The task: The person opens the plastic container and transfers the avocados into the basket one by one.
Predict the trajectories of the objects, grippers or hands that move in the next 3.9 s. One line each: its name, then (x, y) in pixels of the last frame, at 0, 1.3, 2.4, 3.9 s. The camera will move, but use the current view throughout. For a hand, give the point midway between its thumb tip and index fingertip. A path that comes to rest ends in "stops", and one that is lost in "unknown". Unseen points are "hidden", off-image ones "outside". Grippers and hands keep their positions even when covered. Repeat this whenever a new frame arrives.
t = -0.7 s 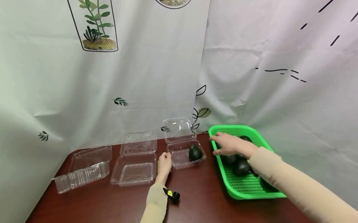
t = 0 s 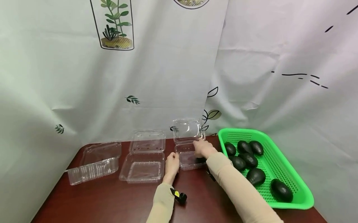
dark green avocado: (200, 157) (194, 155) (208, 132) (255, 154)
right hand: (192, 152) (189, 157) (204, 135) (255, 159)

